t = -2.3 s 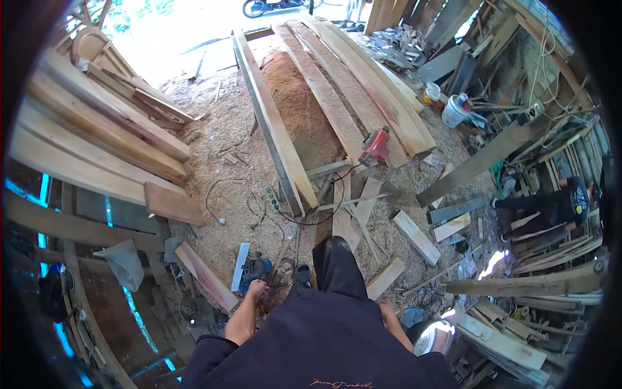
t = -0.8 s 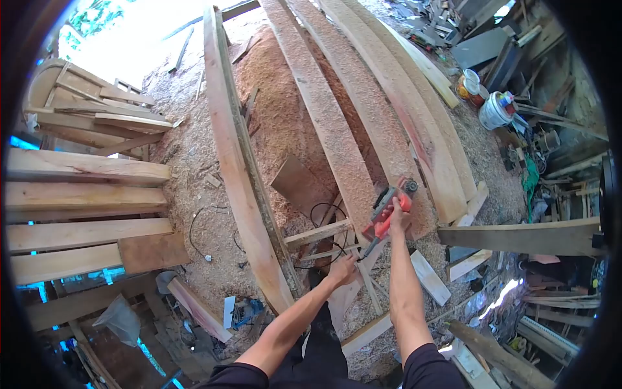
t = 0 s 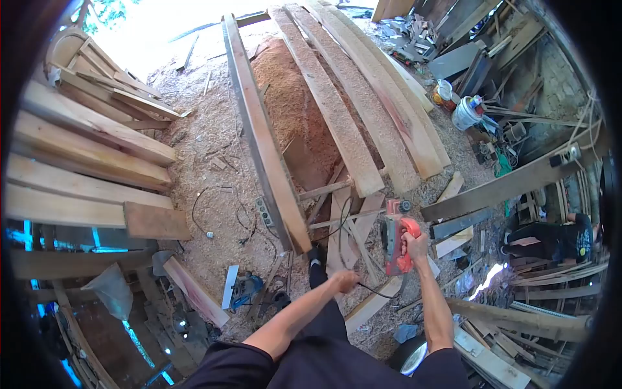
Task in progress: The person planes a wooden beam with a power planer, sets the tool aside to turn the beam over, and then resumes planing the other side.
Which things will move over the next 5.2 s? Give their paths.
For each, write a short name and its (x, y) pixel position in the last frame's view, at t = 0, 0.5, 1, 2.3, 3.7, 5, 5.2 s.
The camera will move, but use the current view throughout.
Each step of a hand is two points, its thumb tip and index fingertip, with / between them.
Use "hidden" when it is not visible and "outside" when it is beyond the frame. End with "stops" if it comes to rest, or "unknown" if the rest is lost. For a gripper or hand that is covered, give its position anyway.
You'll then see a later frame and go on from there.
red electric planer: (399, 238) (372, 328) (333, 335) (325, 277) (308, 296) (302, 284) (300, 278)
black power cord: (362, 285) (281, 309) (249, 301) (233, 287) (240, 296) (232, 289) (230, 286)
left hand: (353, 285)/(355, 283) (248, 313)/(249, 307) (197, 285)/(202, 284) (185, 248)/(194, 245) (221, 257)/(228, 251) (202, 251)/(212, 245) (200, 246)/(209, 241)
right hand: (405, 235)/(403, 233) (386, 307)/(385, 309) (351, 306)/(351, 310) (339, 268)/(340, 270) (321, 294)/(320, 295) (309, 278)/(316, 287) (308, 272)/(314, 279)

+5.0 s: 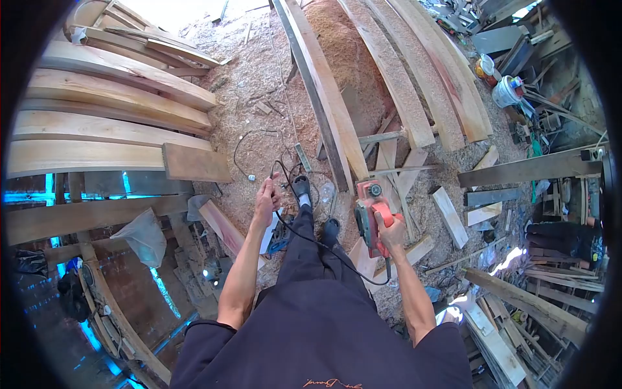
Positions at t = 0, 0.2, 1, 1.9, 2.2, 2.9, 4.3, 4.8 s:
red electric planer: (374, 217) (373, 211) (361, 173) (338, 118) (333, 103) (318, 60) (293, 3) outside
black power cord: (288, 226) (286, 221) (276, 193) (254, 137) (248, 119) (249, 75) (248, 9) (242, 3)
left hand: (270, 180)/(279, 175) (267, 175)/(276, 170) (261, 149)/(270, 145) (245, 101)/(254, 99) (240, 88)/(249, 87) (244, 49)/(253, 49) outside outside
right hand: (377, 213)/(381, 224) (377, 207)/(380, 216) (364, 170)/(367, 175) (341, 110)/(345, 122) (336, 96)/(341, 107) (319, 51)/(326, 62) outside/(298, 5) outside

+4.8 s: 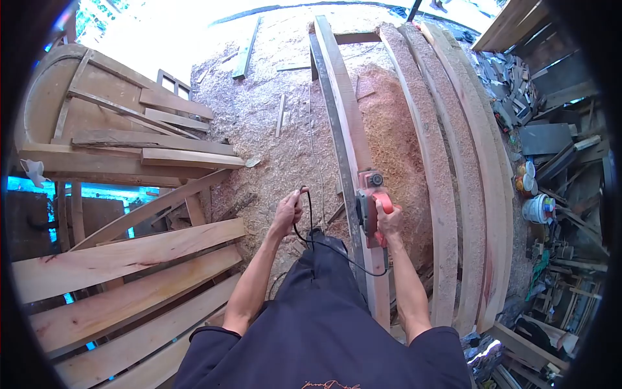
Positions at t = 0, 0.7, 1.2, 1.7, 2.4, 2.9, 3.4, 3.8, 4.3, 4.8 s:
red electric planer: (374, 207) (364, 157) (354, 106) (345, 75) (335, 50) (326, 30) (319, 12) (315, 6) (320, 13) (330, 49)
black power cord: (301, 237) (290, 179) (291, 126) (287, 92) (280, 55) (278, 40) (277, 25) (278, 20) (274, 27) (274, 56)
left hand: (297, 192)/(308, 190) (288, 138)/(299, 139) (291, 91)/(301, 93) (284, 63)/(294, 65) (282, 34)/(290, 36) (280, 24)/(287, 26) (275, 15)/(282, 17) (274, 11)/(281, 13) (273, 16)/(280, 18) (275, 38)/(283, 39)
right hand: (379, 200)/(381, 210) (368, 149)/(369, 158) (356, 97)/(361, 108) (346, 67)/(351, 78) (337, 44)/(341, 54) (328, 25)/(333, 34) (319, 7)/(324, 14) outside/(320, 8) (323, 8)/(327, 13) (335, 42)/(336, 52)

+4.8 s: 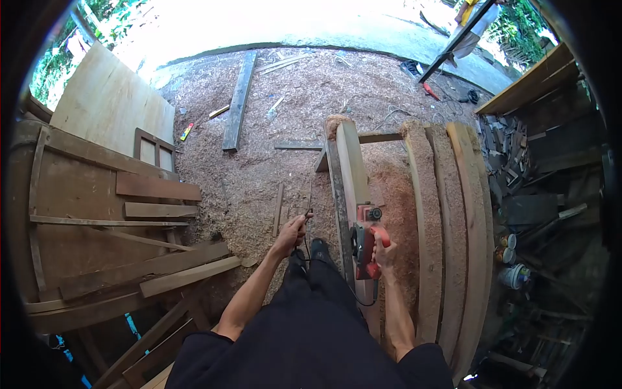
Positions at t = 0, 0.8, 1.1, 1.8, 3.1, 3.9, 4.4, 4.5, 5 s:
red electric planer: (369, 242) (389, 322) (379, 329) (376, 291) (358, 171) (344, 121) (368, 185) (373, 207) (387, 287)
black power cord: (303, 255) (332, 339) (329, 346) (328, 319) (320, 214) (305, 186) (323, 233) (327, 250) (337, 309)
left hand: (302, 217)/(312, 216) (341, 305)/(349, 301) (332, 313)/(340, 309) (331, 281)/(339, 276) (312, 185)/(320, 185) (293, 173)/(302, 172) (316, 201)/(318, 209) (321, 215)/(323, 223) (342, 266)/(343, 275)
right hand: (377, 233)/(375, 247) (394, 321)/(392, 325) (383, 330)/(383, 331) (381, 290)/(381, 294) (362, 164)/(364, 173) (347, 109)/(350, 121) (373, 180)/(376, 191) (379, 204)/(381, 215) (392, 285)/(389, 288)

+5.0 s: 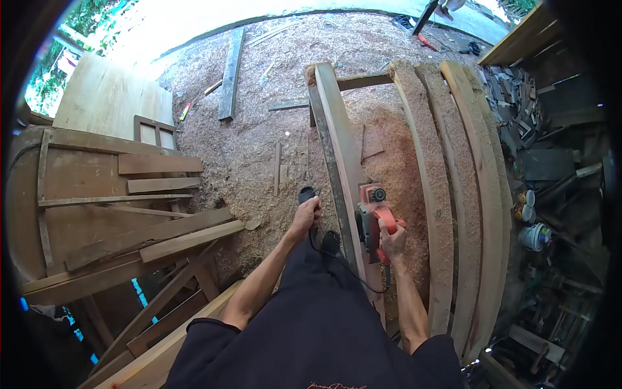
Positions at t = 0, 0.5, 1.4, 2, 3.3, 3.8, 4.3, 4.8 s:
red electric planer: (377, 224) (369, 217) (350, 128) (332, 80) (356, 119) (401, 231) (396, 276) (358, 337)
black power cord: (315, 247) (311, 242) (306, 157) (291, 111) (276, 175) (309, 260) (312, 267) (317, 283)
left hand: (316, 196)/(319, 207) (311, 191)/(312, 202) (302, 119)/(304, 127) (283, 90)/(285, 96) (267, 135)/(269, 143) (308, 204)/(308, 216) (335, 226)/(330, 236) (354, 269)/(343, 273)
right hand: (382, 220)/(382, 227) (375, 213)/(377, 221) (355, 125)/(357, 133) (334, 73)/(340, 85) (361, 107)/(363, 120) (410, 218)/(404, 232) (409, 271)/(397, 282) (370, 341)/(360, 341)

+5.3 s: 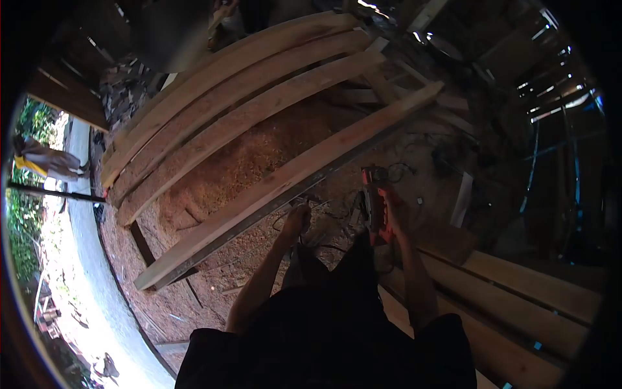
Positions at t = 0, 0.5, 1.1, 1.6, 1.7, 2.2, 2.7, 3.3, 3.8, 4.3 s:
red electric planer: (378, 204) (461, 217) (487, 181) (489, 129) (487, 123) (477, 82) (453, 59) (452, 59) (456, 65) (462, 64)
black power cord: (305, 243) (414, 212) (448, 160) (457, 121) (459, 118) (457, 97) (453, 87) (480, 91) (482, 88) (490, 91)
left hand: (305, 203)/(305, 215) (414, 170)/(414, 178) (449, 126)/(449, 132) (450, 92)/(452, 98) (450, 90)/(452, 96) (443, 76)/(447, 81) (430, 69)/(436, 73) (465, 92)/(468, 91) (473, 90)/(476, 90) (481, 95)/(483, 93)
right hand: (385, 194)/(386, 210) (465, 208)/(463, 220) (493, 174)/(491, 183) (491, 124)/(491, 130) (488, 118)/(489, 125) (476, 77)/(480, 84) (451, 54)/(456, 58) (450, 56)/(451, 57) (455, 62)/(455, 62) (462, 62)/(462, 63)

